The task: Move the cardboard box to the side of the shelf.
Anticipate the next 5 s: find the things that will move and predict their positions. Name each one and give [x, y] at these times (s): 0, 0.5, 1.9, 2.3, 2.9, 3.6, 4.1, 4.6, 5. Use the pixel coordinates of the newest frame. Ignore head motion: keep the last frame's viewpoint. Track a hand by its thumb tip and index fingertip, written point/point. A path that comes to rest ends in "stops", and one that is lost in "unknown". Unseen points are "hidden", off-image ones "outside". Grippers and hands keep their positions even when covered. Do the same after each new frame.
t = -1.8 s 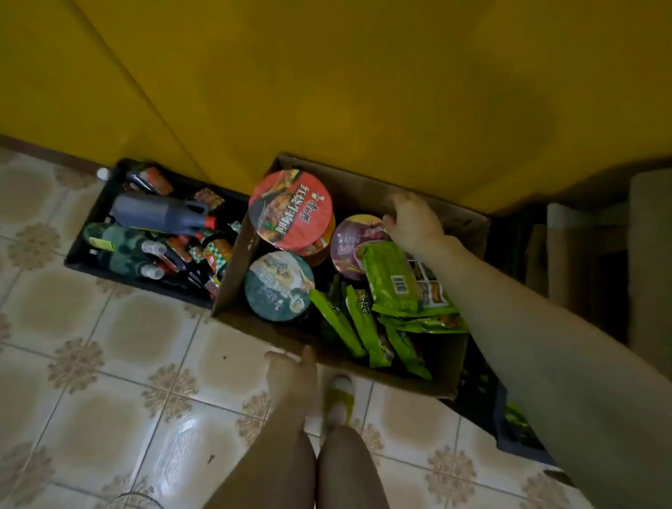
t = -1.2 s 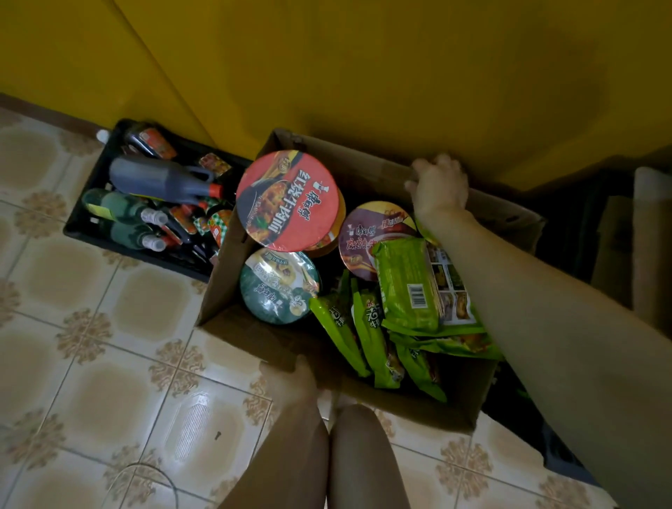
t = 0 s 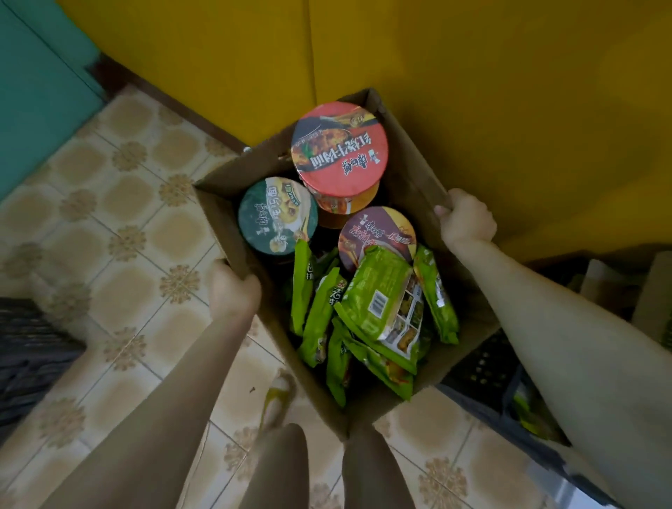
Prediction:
open cardboard box of noodles: [352, 262] [281, 301] outside outside outside outside outside hidden hidden
left hand: [245, 275]/[236, 270] [147, 205]/[145, 186] outside outside outside outside unknown
right hand: [441, 202]/[445, 204] [444, 288]/[450, 290] unknown

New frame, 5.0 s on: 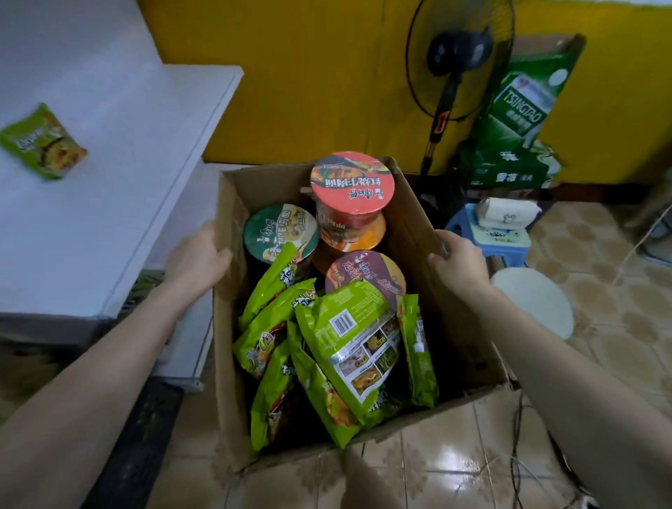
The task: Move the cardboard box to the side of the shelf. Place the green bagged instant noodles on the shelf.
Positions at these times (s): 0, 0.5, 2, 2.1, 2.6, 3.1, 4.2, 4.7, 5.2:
open cardboard box of noodles: [346, 313] [350, 202] [308, 158] [306, 165] [301, 181] [296, 186] [288, 181] stops
green instant noodle packet: [419, 349] [419, 349] [419, 349] [419, 349] [419, 349] [419, 349] [312, 158] stops
green instant noodle packet: [351, 347] [351, 347] [351, 347] [351, 347] [351, 347] [351, 347] [351, 347] [351, 347] [308, 168]
left hand: [222, 248]/[214, 238] [263, 153]/[258, 147] [274, 147]/[264, 148] [275, 156]/[266, 157] [278, 180]/[269, 181] [278, 187]/[272, 190] [305, 182]/[304, 174] [307, 184]/[307, 178] [308, 175]/[312, 170]
right hand: [432, 254]/[434, 227] [402, 140]/[399, 126] [324, 122]/[321, 120] [320, 130]/[318, 128] [309, 147]/[303, 145] [300, 151]/[293, 150] [314, 158]/[317, 158] [320, 163]/[320, 161] [319, 162]/[319, 161]

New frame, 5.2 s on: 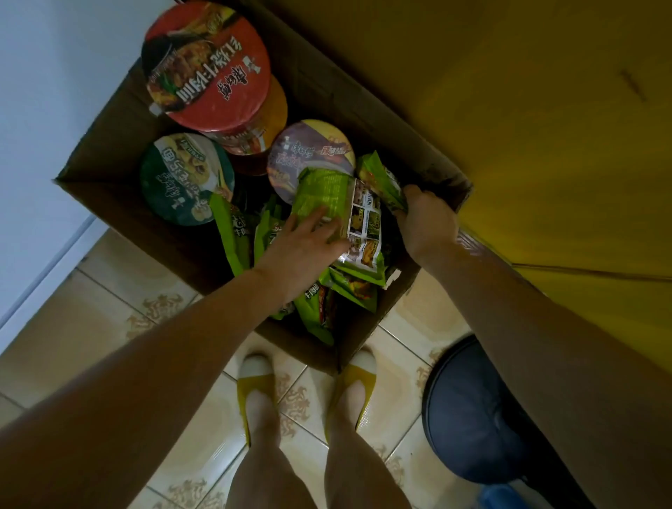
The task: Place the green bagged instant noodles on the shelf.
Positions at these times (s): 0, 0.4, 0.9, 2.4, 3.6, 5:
green instant noodle packet: [382, 184] [418, 166] hidden hidden hidden hidden
left hand: [315, 253]/[348, 230] [280, 231]/[307, 215] unknown
right hand: [400, 205]/[406, 192] [441, 196]/[437, 176] unknown

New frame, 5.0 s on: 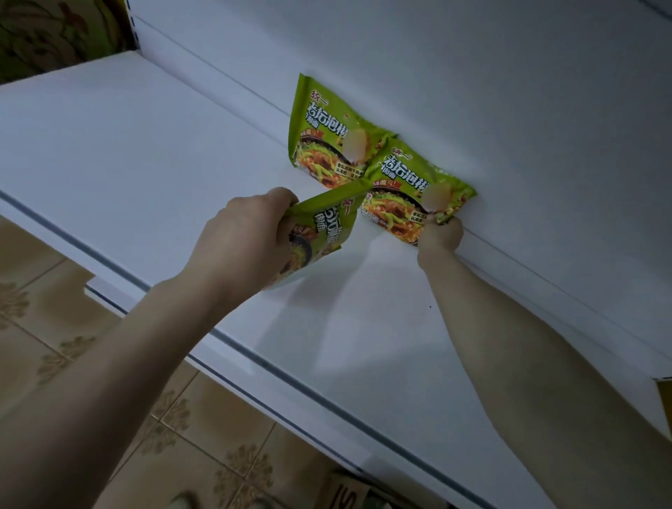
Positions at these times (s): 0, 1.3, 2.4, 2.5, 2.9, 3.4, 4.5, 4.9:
green instant noodle packet: [315, 229] [385, 240] [489, 240] [486, 237] [487, 235] [484, 246] stops
left hand: [283, 206]/[295, 198] [350, 223]/[359, 223] [403, 339]/[388, 307] [404, 339]/[388, 308] [400, 338]/[381, 315] [400, 386]/[382, 388] outside outside
right hand: [434, 216]/[439, 218] [419, 262]/[407, 259] [527, 259]/[525, 265] [523, 253]/[518, 258] [524, 252]/[514, 262] [469, 294]/[459, 298] outside outside

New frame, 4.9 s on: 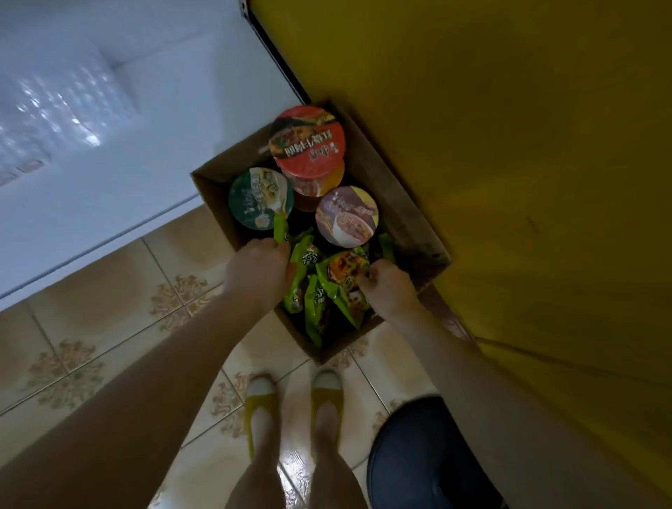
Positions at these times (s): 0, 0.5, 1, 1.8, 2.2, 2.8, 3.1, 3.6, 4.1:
green instant noodle packet: [344, 275] [343, 274] [352, 265] [315, 138] hidden hidden hidden hidden hidden
green instant noodle packet: [300, 271] [308, 263] [313, 256] hidden hidden hidden hidden hidden hidden
left hand: [295, 255]/[279, 252] [309, 256]/[301, 237] [297, 249]/[304, 244] unknown
right hand: [357, 273]/[366, 277] [336, 318]/[359, 281] [373, 291]/[373, 272] [374, 175]/[365, 137] unknown

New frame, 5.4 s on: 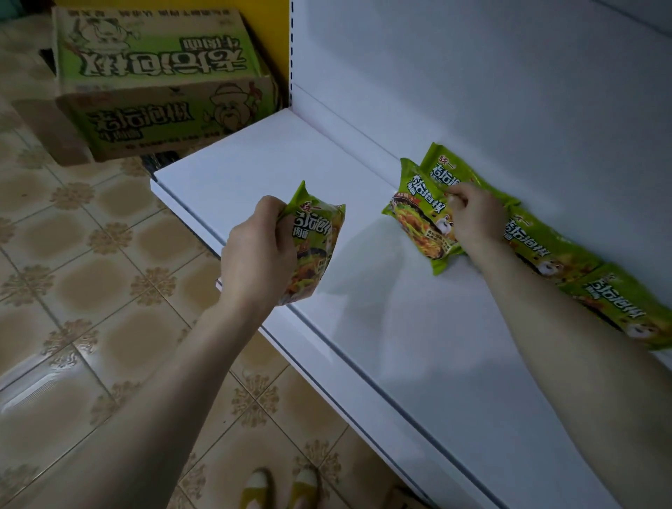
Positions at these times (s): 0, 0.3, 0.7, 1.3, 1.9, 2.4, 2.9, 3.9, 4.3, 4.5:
green instant noodle packet: [425, 215] [433, 208] [438, 206] [445, 205] [445, 205] [445, 205] [445, 205] [445, 205] hidden hidden
green instant noodle packet: [310, 244] [327, 237] [330, 237] [356, 268] [436, 356] [522, 297] [518, 275] [541, 340] hidden hidden
left hand: [281, 210]/[282, 213] [296, 206]/[297, 208] [301, 203]/[302, 204] [316, 212]/[317, 219] [401, 283]/[403, 286] [421, 352]/[407, 333] [420, 352]/[407, 333] outside outside outside
right hand: [455, 193]/[449, 187] [445, 193]/[458, 179] [471, 201]/[471, 181] [428, 202]/[416, 208] [468, 337]/[478, 325] [547, 294]/[559, 294] [542, 272]/[550, 276] [597, 499]/[598, 485] outside outside

